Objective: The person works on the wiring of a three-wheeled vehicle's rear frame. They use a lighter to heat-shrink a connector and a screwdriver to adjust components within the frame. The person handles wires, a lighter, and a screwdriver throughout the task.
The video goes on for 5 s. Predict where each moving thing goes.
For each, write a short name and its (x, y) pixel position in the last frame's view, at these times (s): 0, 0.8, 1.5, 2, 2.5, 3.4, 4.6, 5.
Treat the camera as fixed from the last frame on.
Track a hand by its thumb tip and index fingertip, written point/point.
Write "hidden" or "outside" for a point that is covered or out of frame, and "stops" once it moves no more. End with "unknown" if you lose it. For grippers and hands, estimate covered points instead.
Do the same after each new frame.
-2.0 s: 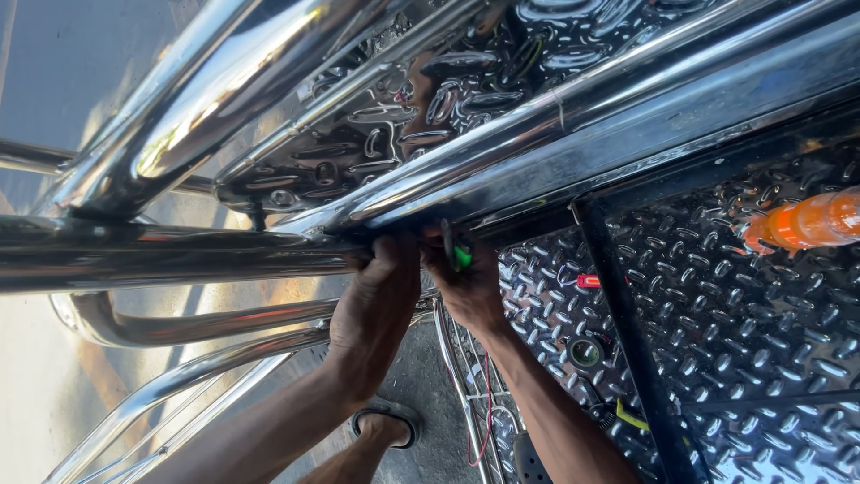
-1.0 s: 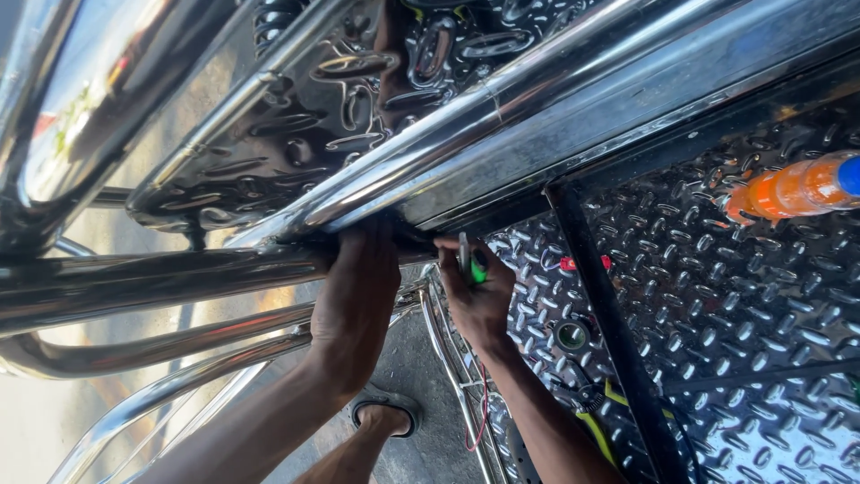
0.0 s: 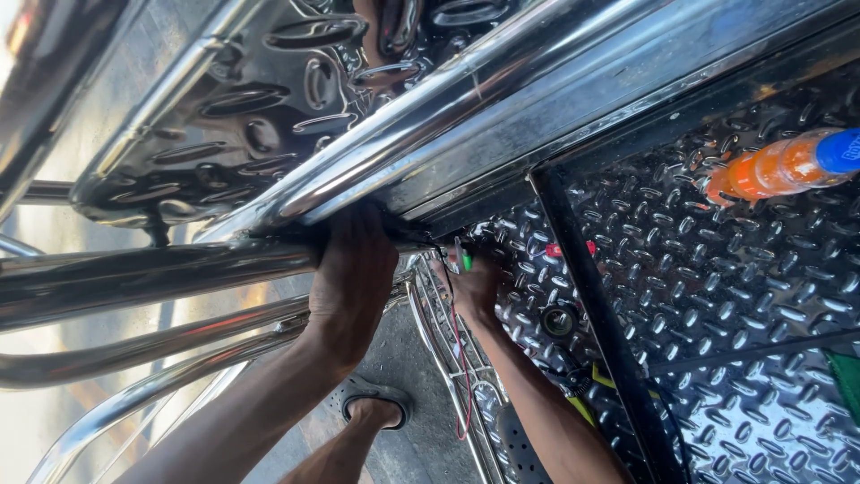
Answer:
green lighter: (468, 261) (482, 246) (476, 258) (473, 259) stops
translucent glue stick: (458, 254) (472, 239) (469, 249) (466, 244) (459, 249) stops
red and black wire: (460, 343) (465, 335) (469, 345) (480, 358) (484, 386) stops
left hand: (369, 251)/(360, 245) (369, 248)/(362, 231) (366, 248)/(374, 250) (367, 254)/(378, 250) (359, 271)/(383, 248) (373, 276)/(381, 269) (386, 259)/(403, 241) (385, 260)/(405, 243)
right hand: (428, 264)/(445, 257) (450, 243)/(457, 238) (448, 234)/(452, 230) (453, 237)/(454, 236) (432, 238)/(446, 235) (424, 240)/(442, 236) (424, 241)/(443, 235) (428, 240)/(449, 236)

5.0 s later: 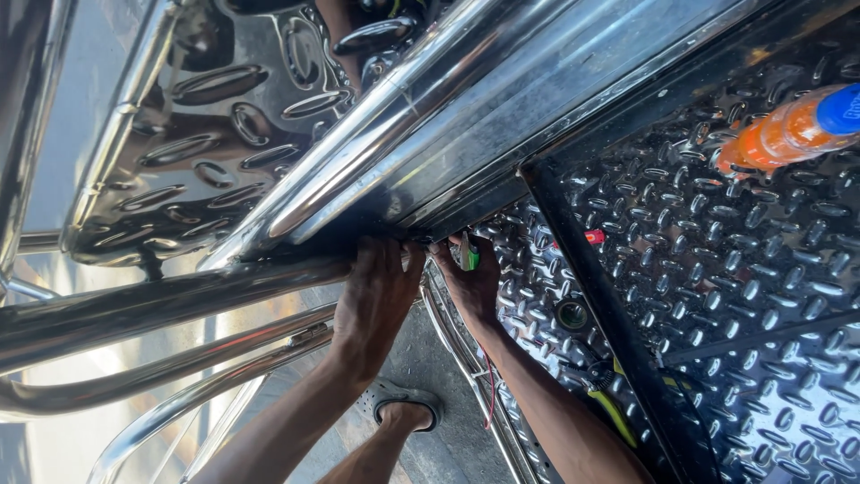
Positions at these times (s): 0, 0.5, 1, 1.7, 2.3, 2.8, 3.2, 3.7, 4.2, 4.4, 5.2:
green lighter: (473, 257) (471, 259) (519, 244) (485, 237) (483, 245) (487, 252) (505, 236) (489, 255) (494, 253) (495, 243) (489, 237)
translucent glue stick: (465, 250) (463, 250) hidden hidden (476, 246) (476, 249) (496, 233) (480, 251) (485, 246) (485, 238) (481, 236)
red and black wire: (492, 387) (498, 389) (495, 340) (484, 342) (473, 346) (459, 349) (479, 340) (465, 344) (467, 347) (473, 339) (481, 338)
left hand: (387, 270)/(404, 251) (389, 270)/(411, 248) (387, 269)/(406, 250) (392, 272)/(400, 260) (397, 272)/(399, 263) (391, 270)/(392, 261) (394, 270)/(394, 266) stops
right hand: (432, 244)/(454, 238) (432, 243)/(452, 238) (499, 224)/(487, 225) (456, 238)/(474, 235) (452, 248)/(464, 260) (456, 252)/(463, 254) (474, 250)/(478, 247) (463, 255)/(472, 254) (462, 248)/(466, 242) (470, 240)/(474, 233) (463, 235)/(460, 243)

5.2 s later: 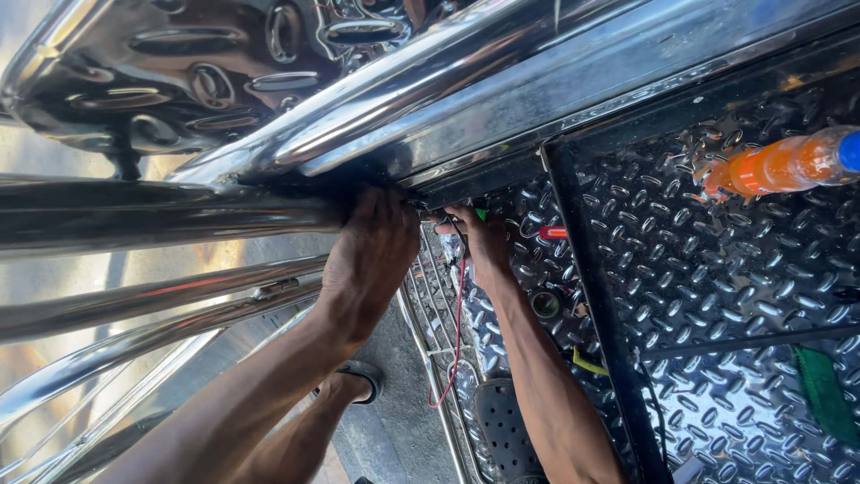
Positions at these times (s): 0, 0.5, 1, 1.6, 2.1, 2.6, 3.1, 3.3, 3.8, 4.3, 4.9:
green lighter: (481, 214) (477, 217) (473, 219) (467, 227) (502, 256) (482, 253) (454, 245) (457, 243) (457, 239) (455, 226) (452, 224)
translucent glue stick: (467, 212) (467, 210) (466, 214) (480, 228) (495, 242) (472, 240) (441, 218) (439, 218) (430, 214) stops
red and black wire: (458, 316) (459, 318) (456, 314) (464, 321) (473, 320) (469, 325) (481, 365) (478, 378) (471, 335) stops
left hand: (383, 230)/(390, 227) (381, 233)/(389, 228) (384, 226)/(395, 207) (371, 252)/(404, 179) (387, 217)/(410, 203) (380, 233)/(417, 204) (429, 260)/(409, 207) (408, 251)/(402, 223) (396, 239)/(393, 225) (395, 234)/(397, 220) (394, 231)/(395, 218)
right hand: (456, 207)/(448, 215) (443, 209)/(447, 218) (436, 207)/(443, 209) (445, 218)/(445, 228) (483, 246)/(470, 250) (459, 248)/(447, 224) (424, 236)/(426, 211) (418, 233)/(423, 213) (430, 238)/(442, 229) (434, 214)/(445, 225) (434, 218)/(439, 223)

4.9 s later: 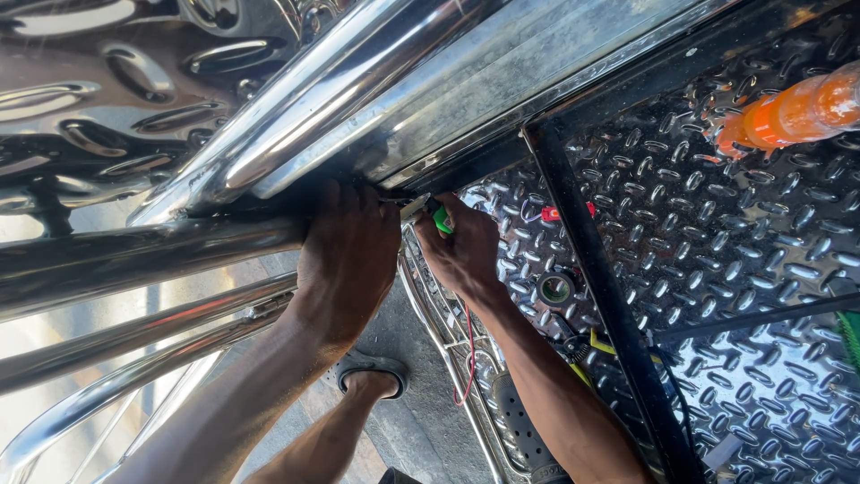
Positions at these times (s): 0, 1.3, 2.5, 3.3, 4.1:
green lighter: (441, 219) (445, 216) (449, 241) (438, 213) (441, 215)
right hand: (421, 215)/(427, 220) (427, 211)/(427, 211) (440, 212)/(437, 218) (445, 185)/(451, 203) (445, 184)/(451, 206)

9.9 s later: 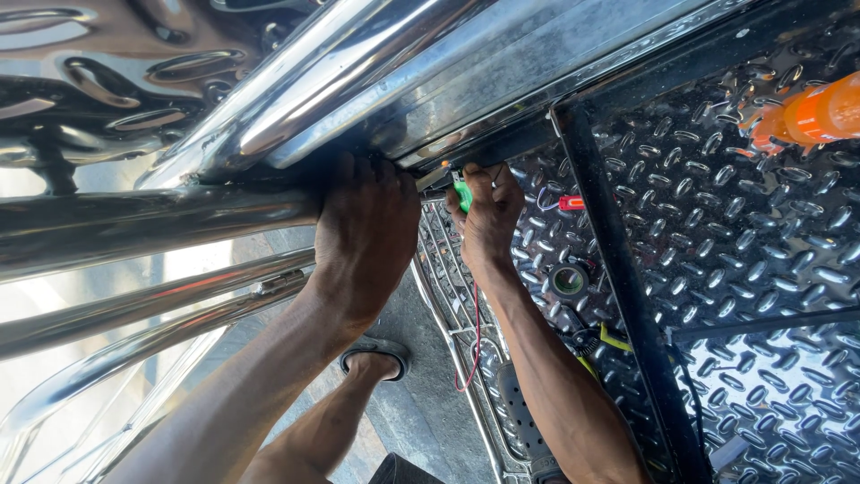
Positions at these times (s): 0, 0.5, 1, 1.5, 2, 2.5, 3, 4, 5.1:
right hand: (470, 165)/(469, 177) (469, 167)/(469, 175) (467, 167)/(469, 181) (467, 164)/(472, 181) (468, 166)/(471, 183) (468, 165)/(470, 178) (468, 165)/(470, 179) (468, 166)/(472, 184) (469, 169)/(478, 192)

